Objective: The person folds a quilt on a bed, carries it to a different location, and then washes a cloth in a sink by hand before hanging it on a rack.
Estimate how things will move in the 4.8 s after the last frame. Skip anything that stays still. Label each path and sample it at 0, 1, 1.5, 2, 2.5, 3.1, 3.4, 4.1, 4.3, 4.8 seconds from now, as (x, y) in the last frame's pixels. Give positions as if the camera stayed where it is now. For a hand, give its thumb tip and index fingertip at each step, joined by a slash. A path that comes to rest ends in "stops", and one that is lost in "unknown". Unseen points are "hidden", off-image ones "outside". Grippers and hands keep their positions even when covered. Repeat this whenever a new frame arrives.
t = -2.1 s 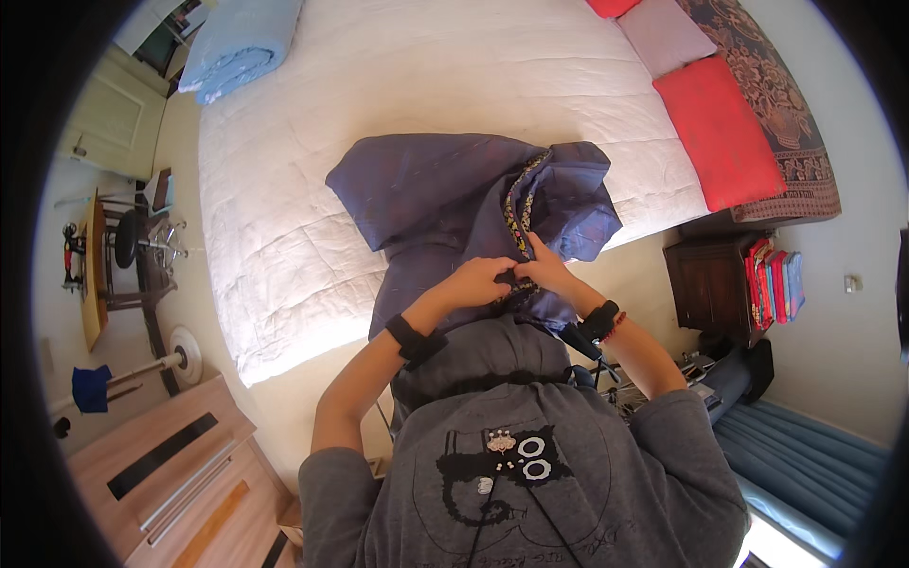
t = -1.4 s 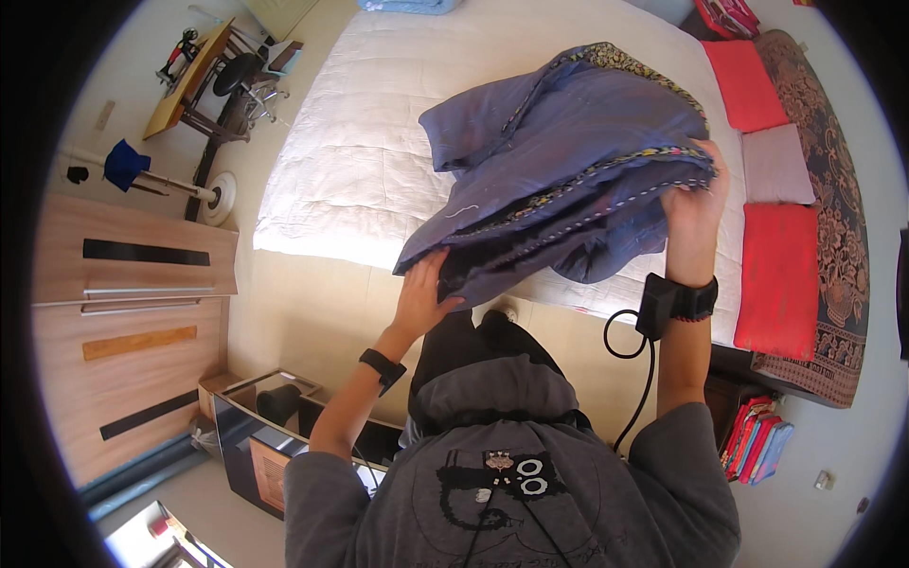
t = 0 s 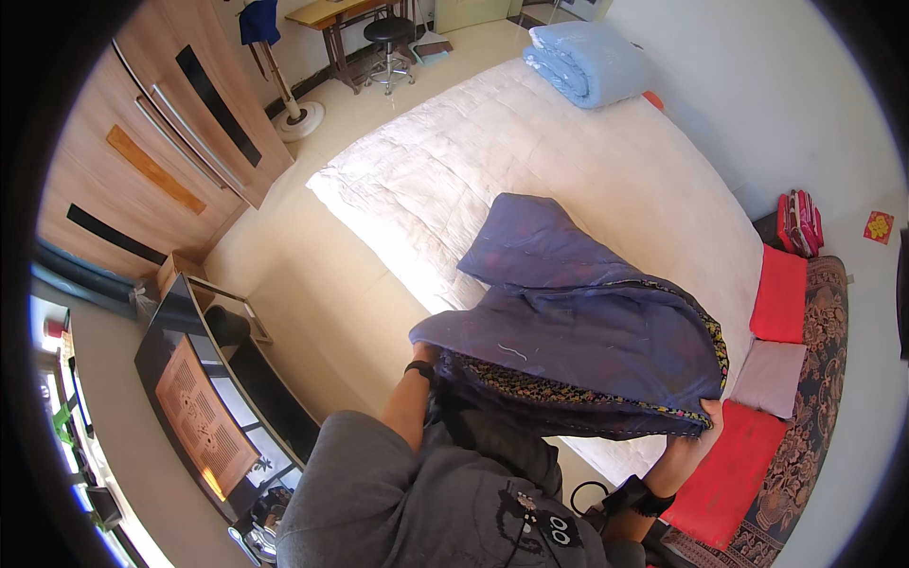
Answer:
dark purple quilt with floral lining: (582, 327) (519, 335) (697, 172) (587, 247) (555, 264) (537, 254) (532, 233) (538, 213) (544, 221) (531, 228)
left hand: (443, 334)/(441, 322) (418, 20)/(395, 27) outside (404, 207)/(405, 209) (397, 249)/(394, 254) (505, 254)/(525, 256) (577, 277)/(600, 295) (607, 299)/(623, 300) (604, 302)/(616, 306) (622, 289)/(624, 286)
right hand: (708, 401)/(705, 367) (759, 489)/(767, 468) (870, 382)/(871, 377) (586, 430)/(590, 423) (551, 435)/(548, 435) (528, 377)/(531, 386) (507, 341)/(519, 351) (541, 369)/(540, 381) (532, 380)/(542, 387) (539, 381)/(533, 388)

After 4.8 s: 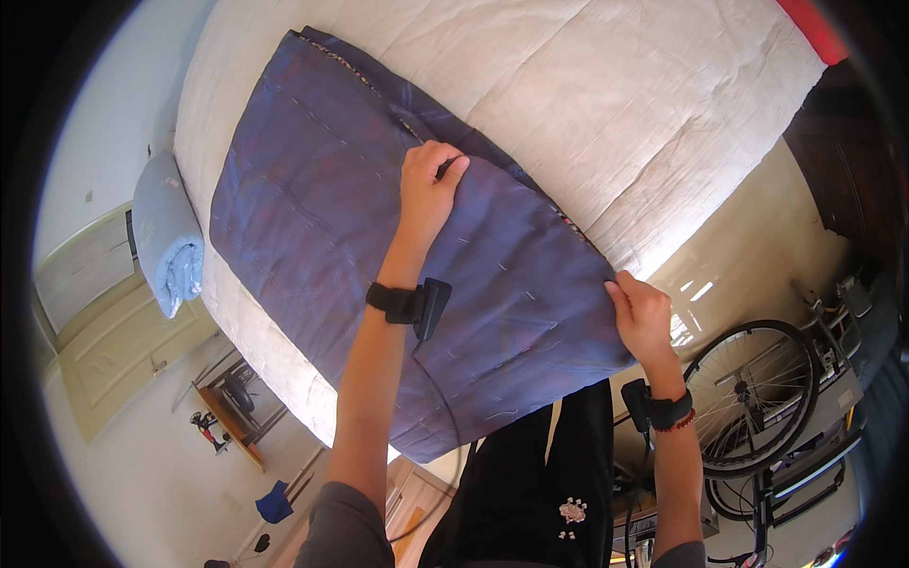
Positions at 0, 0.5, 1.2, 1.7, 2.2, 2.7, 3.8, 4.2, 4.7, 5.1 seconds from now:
dark purple quilt with floral lining: (426, 256) (430, 253) (514, 220) (504, 186) (572, 257) (537, 217) (570, 303) (563, 302) (553, 308) (563, 306)
left hand: (467, 160)/(461, 158) (563, 206)/(559, 167) (503, 413)/(491, 407) (453, 375)/(455, 357) (517, 436)/(521, 425) (384, 342)/(398, 334) (631, 275)/(609, 239) (579, 302)/(551, 263) (451, 388)/(424, 349) (432, 383)/(408, 354)
right hand: (612, 284)/(622, 289) (654, 275)/(657, 267) (729, 237)/(729, 230) (712, 147)/(701, 151) (791, 247)/(778, 249) (703, 76)/(686, 85) (596, 139)/(581, 126) (604, 123)/(597, 109) (671, 200)/(656, 177) (665, 158)/(649, 133)

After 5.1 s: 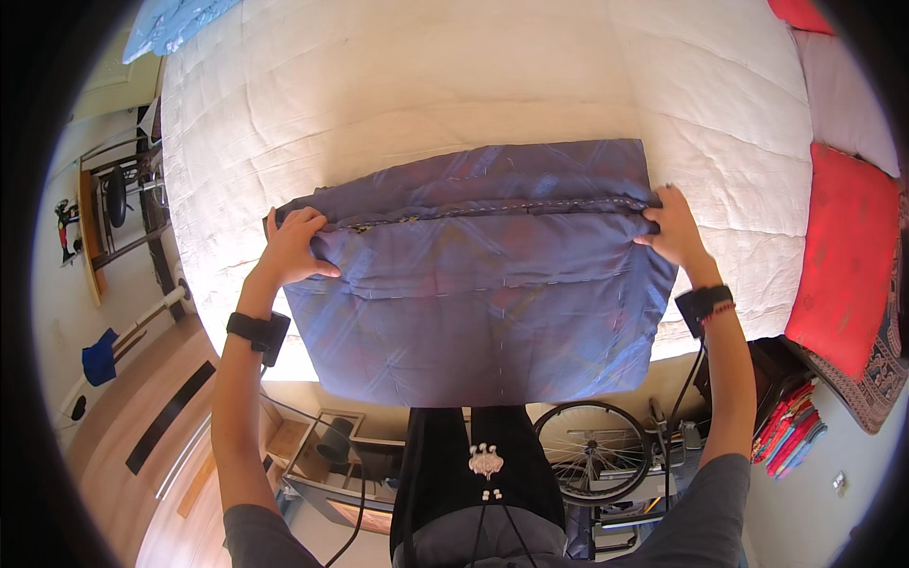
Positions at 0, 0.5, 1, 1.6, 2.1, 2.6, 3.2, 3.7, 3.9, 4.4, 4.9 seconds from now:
dark purple quilt with floral lining: (476, 277) (474, 284) (486, 271) (499, 310) (489, 257) (476, 284) (493, 297) (515, 298) (510, 309) (367, 370) (291, 383)
left hand: (333, 276)/(324, 234) (316, 309)/(291, 264) (338, 278)/(318, 244) (369, 424)/(364, 417) (319, 215)/(308, 203) (284, 206)/(268, 182) (329, 278)/(333, 272) (417, 343)/(408, 328) (431, 403)/(412, 380) (375, 450)/(366, 443) (312, 455)/(305, 452)
right hand: (645, 244)/(650, 222) (616, 180)/(603, 128) (645, 194)/(644, 145) (637, 448)/(646, 425) (652, 227)/(661, 202) (661, 231)/(690, 210) (663, 282)/(655, 286) (651, 331)/(652, 311) (664, 350)/(676, 309) (456, 311)/(454, 282) (333, 322)/(337, 302)

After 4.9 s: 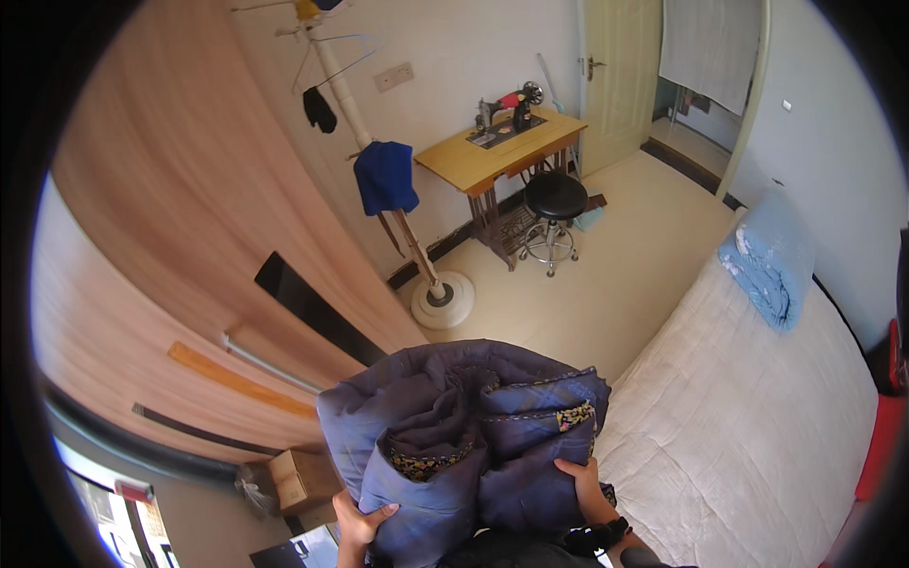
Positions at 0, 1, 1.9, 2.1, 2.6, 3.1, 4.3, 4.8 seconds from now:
dark purple quilt with floral lining: (462, 443) (598, 258) (569, 274) (548, 282) (644, 260) (684, 302) (627, 366) (630, 369)
left hand: (394, 503)/(375, 484) (529, 216)/(525, 209) (504, 232)/(507, 227) (496, 234)/(500, 231) (560, 212)/(569, 213) (679, 208)/(671, 221) (710, 406)/(719, 398) (701, 421)/(708, 409)
right hand: (556, 460)/(560, 450) (674, 285)/(671, 295) (640, 306)/(639, 310) (623, 308)/(623, 309) (716, 301)/(720, 313) (750, 343)/(756, 363) (506, 334)/(519, 318) (528, 313)/(539, 301)

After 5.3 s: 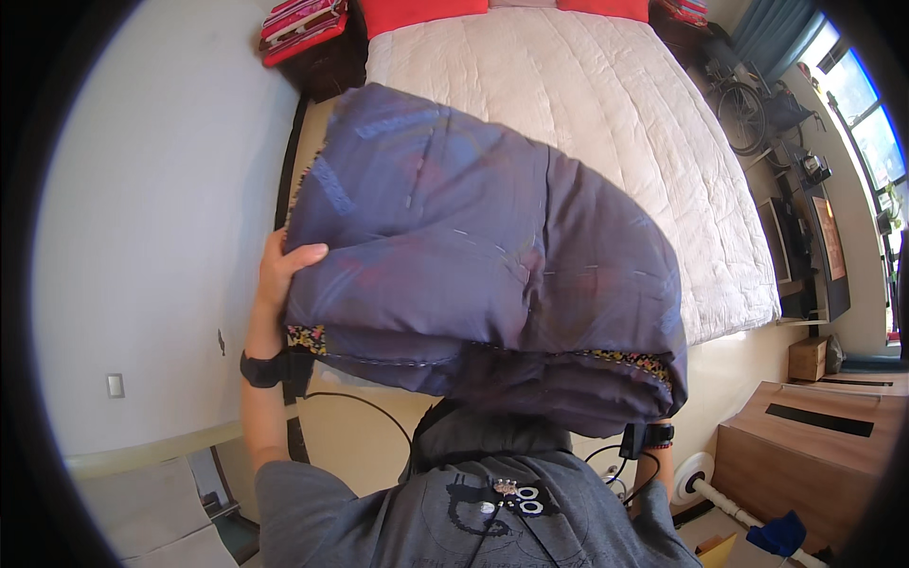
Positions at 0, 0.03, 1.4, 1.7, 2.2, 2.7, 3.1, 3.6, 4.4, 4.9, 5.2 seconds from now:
dark purple quilt with floral lining: (483, 270) (470, 275) (393, 341) (385, 333) (395, 306) (388, 295) (373, 299) (347, 298) (373, 332) (377, 349) (441, 279)
left hand: (320, 250)/(324, 236) (293, 268)/(300, 252) (302, 394)/(287, 380) (288, 370)/(260, 324) (350, 357)/(332, 314) (279, 302)/(261, 289) (273, 311)/(294, 319) (252, 318)/(271, 315) (290, 330)/(271, 306) (318, 379)/(301, 359) (331, 455)/(326, 449)
right hand: (635, 377)/(622, 371) (631, 378)/(619, 372) (507, 398)/(512, 388) (506, 391)/(534, 370) (483, 338)/(484, 312) (518, 302)/(532, 274) (501, 295)/(504, 303) (498, 297)/(498, 298) (474, 332)/(483, 308) (493, 388)/(502, 365) (505, 447)/(504, 433)

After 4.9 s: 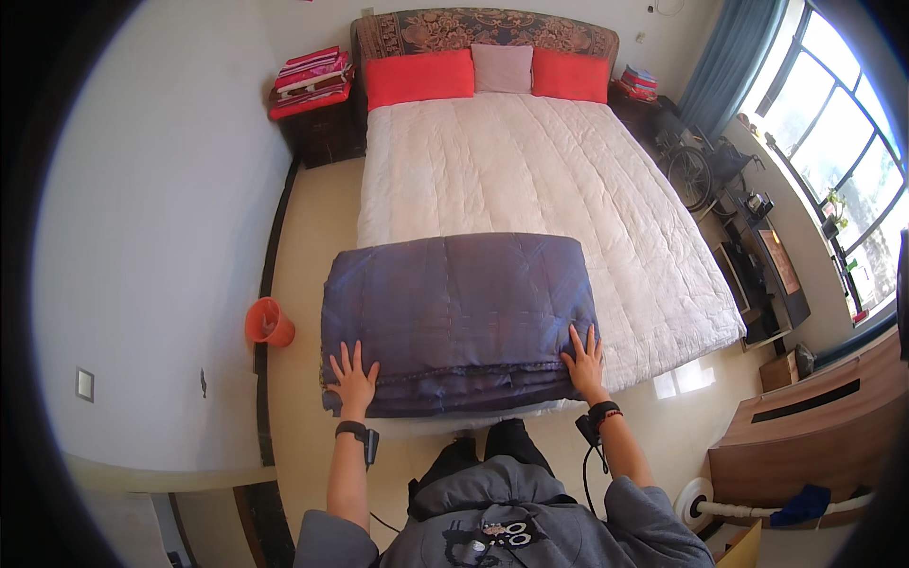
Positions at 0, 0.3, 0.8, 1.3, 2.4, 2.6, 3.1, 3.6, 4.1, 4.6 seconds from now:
left hand: (377, 365)/(359, 343) (390, 450)/(382, 445) outside unknown
right hand: (565, 354)/(574, 327) (585, 404)/(589, 381) (601, 542)/(599, 540) (586, 555)/(584, 556) outside outside unknown

